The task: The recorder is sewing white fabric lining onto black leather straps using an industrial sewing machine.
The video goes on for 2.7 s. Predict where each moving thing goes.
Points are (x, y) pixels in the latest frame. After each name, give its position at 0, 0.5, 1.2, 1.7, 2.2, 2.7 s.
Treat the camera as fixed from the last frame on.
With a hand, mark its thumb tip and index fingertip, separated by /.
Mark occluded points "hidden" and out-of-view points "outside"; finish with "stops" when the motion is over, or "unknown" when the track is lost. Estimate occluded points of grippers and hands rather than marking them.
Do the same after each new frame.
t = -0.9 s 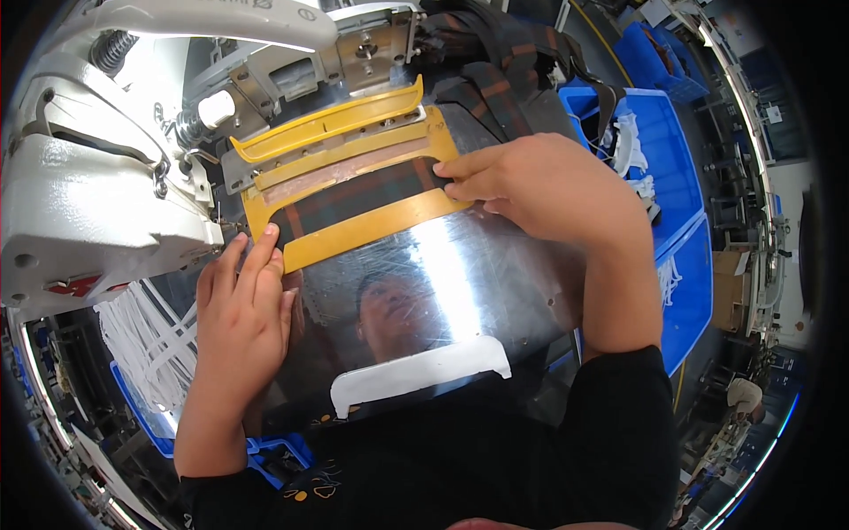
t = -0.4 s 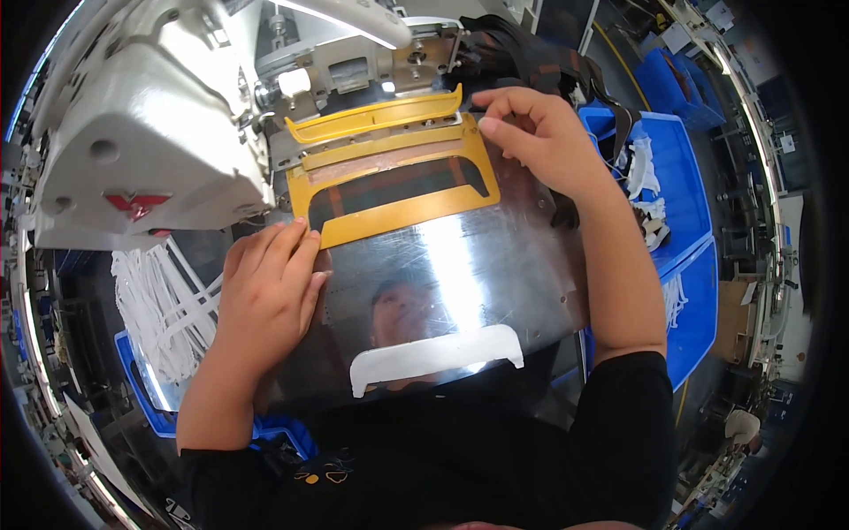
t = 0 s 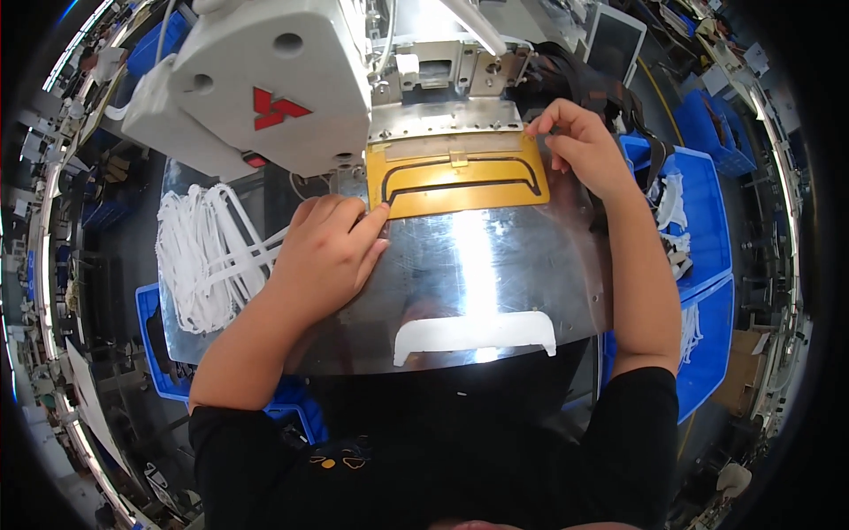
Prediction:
yellow sewing template frame: (458, 178) (456, 181) (385, 183) (387, 187) (417, 181) (433, 160)
left hand: (380, 246)/(384, 209) (383, 252)/(382, 218) (384, 253)/(370, 208) (385, 261)/(371, 211) stops
right hand: (548, 141)/(542, 133) (540, 151)/(526, 144) (514, 160)/(511, 155) (502, 168)/(515, 168) stops

